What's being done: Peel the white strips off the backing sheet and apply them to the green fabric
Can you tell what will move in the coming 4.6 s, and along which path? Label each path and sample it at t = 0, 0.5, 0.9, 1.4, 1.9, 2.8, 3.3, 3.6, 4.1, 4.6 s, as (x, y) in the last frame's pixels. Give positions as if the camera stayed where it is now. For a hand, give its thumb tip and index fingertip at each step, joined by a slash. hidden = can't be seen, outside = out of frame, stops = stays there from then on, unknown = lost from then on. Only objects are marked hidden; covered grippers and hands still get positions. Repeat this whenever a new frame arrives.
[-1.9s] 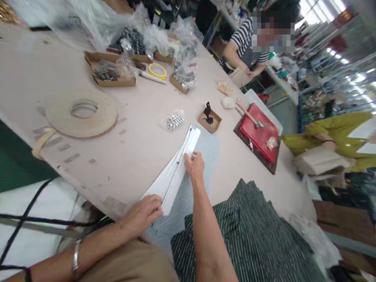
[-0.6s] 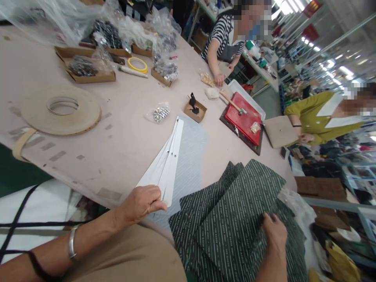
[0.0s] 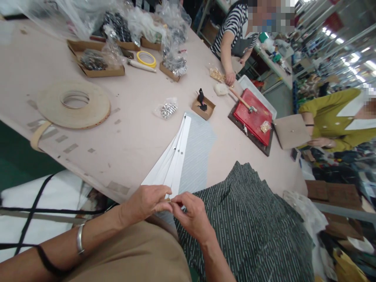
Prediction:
green striped fabric panel with white strip: (192, 159) (192, 159) (192, 159) (192, 159) (193, 158) (251, 233) (241, 223) stops
left hand: (172, 207)/(166, 203) (164, 193)/(159, 200) (160, 193)/(157, 199) (158, 194)/(159, 198) (161, 195)/(157, 201) (175, 213)/(160, 210) (168, 204)/(154, 205) (175, 213)/(160, 208) (171, 205)/(165, 205) (159, 191)/(156, 198)
right hand: (174, 204)/(172, 206) (186, 158)/(184, 161) (183, 155)/(183, 156) (178, 165)/(183, 155) (184, 166)/(186, 154) (239, 208)/(235, 201) (254, 230)/(253, 223) (240, 224)/(239, 216) (173, 207)/(169, 207) (185, 155)/(183, 156)

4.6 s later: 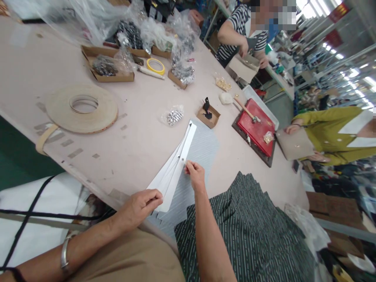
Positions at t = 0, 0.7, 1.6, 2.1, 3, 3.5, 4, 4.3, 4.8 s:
green striped fabric panel with white strip: (192, 163) (192, 163) (229, 225) (245, 236) (245, 236) (245, 236) (245, 236) (245, 236) hidden
green striped fabric panel with white strip: hidden hidden (194, 167) (194, 167) (194, 167) (194, 167) (194, 168) (196, 173) (244, 215)
left hand: (161, 200)/(158, 207) (159, 203)/(164, 205) (168, 207)/(160, 216) (172, 223)/(159, 220) (163, 201)/(157, 209) (163, 202)/(157, 209) (163, 207)/(156, 214) (163, 210)/(156, 216) (167, 208)/(157, 216)
right hand: (188, 162)/(186, 163) (182, 161)/(190, 157) (261, 222)/(262, 219) (187, 220)/(185, 209) (185, 163)/(183, 164) (190, 161)/(195, 161) (179, 169)/(186, 159) (184, 172)/(187, 159) (269, 236)/(272, 227)

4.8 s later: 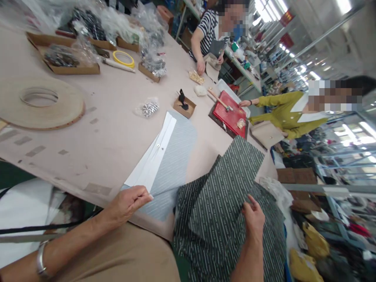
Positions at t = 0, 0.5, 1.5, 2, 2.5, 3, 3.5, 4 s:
green striped fabric panel with white strip: (226, 192) (224, 202) (224, 202) (224, 202) (224, 202) (224, 202) hidden hidden
green striped fabric panel with white strip: (170, 161) (170, 161) (170, 161) (170, 161) (170, 161) (172, 158) (203, 173) (215, 199)
left hand: (152, 195)/(143, 205) (158, 215)/(143, 214) (150, 197)/(147, 204) (143, 190)/(139, 198) (144, 189)/(140, 197) (145, 191)/(141, 198) (153, 193)/(147, 201) (160, 205)/(145, 206)
right hand: (247, 204)/(250, 197) (161, 210)/(157, 205) (167, 164)/(165, 167) (166, 152)/(167, 153) (162, 152)/(169, 150) (166, 153)/(169, 145) (213, 169)/(215, 165) (233, 197)/(236, 190)

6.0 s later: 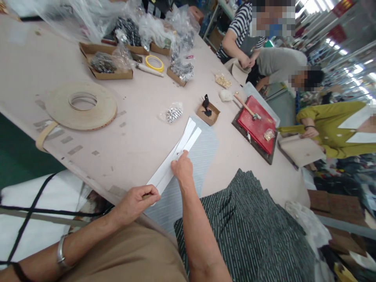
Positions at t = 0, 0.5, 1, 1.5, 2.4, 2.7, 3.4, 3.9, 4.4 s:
green striped fabric panel with white strip: (186, 171) (214, 206) (237, 222) (237, 222) (237, 222) (237, 222) (237, 222) (237, 222) hidden
green striped fabric panel with white strip: hidden (186, 169) (186, 169) (186, 169) (186, 169) (186, 169) (186, 169) (188, 173) (247, 237)
left hand: (160, 196)/(156, 203) (163, 200)/(154, 206) (173, 218)/(158, 215) (167, 206)/(162, 210) (158, 193)/(155, 200) (157, 192)/(153, 200) (155, 196)/(151, 203) (157, 196)/(152, 202) (166, 209)/(154, 209)
right hand: (177, 162)/(184, 152) (236, 194)/(242, 186) (227, 218)/(226, 209) (173, 208)/(168, 208) (179, 154)/(178, 153) (180, 154)/(184, 149) (186, 155)/(194, 153) (192, 162)/(194, 158) (272, 237)/(278, 234)

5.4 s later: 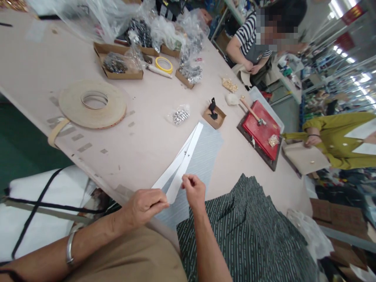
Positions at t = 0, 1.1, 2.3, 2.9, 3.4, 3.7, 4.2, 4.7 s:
green striped fabric panel with white strip: (198, 164) (198, 164) (199, 175) (203, 177) (229, 217) (248, 246) stops
left hand: (166, 201)/(163, 208) (161, 196)/(155, 204) (161, 203)/(156, 210) (183, 204)/(178, 207) (169, 184)/(162, 191) (174, 212)/(159, 207) (169, 203)/(165, 207) (160, 196)/(156, 203)
right hand: (185, 178)/(182, 179) (189, 151)/(196, 151) (207, 159)/(203, 161) (194, 173)/(195, 174) unknown

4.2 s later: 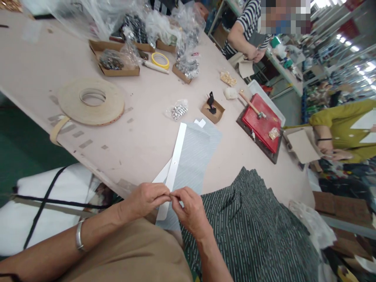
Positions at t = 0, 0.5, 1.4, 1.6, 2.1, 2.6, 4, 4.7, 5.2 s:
green striped fabric panel with white strip: (190, 166) (190, 166) (188, 168) (189, 170) (251, 224) (252, 213) stops
left hand: (170, 196)/(167, 200) (162, 189)/(158, 196) (161, 192)/(155, 198) (162, 192)/(157, 197) (170, 201)/(161, 206) (172, 207)/(180, 194) (161, 185)/(157, 193) stops
right hand: (174, 198)/(169, 198) (179, 164)/(175, 165) (172, 171)/(179, 157) (174, 171)/(180, 155) (270, 225)/(280, 224) (198, 204)/(198, 194) (181, 160)/(178, 162) (185, 148)/(193, 145) (178, 150)/(190, 143)

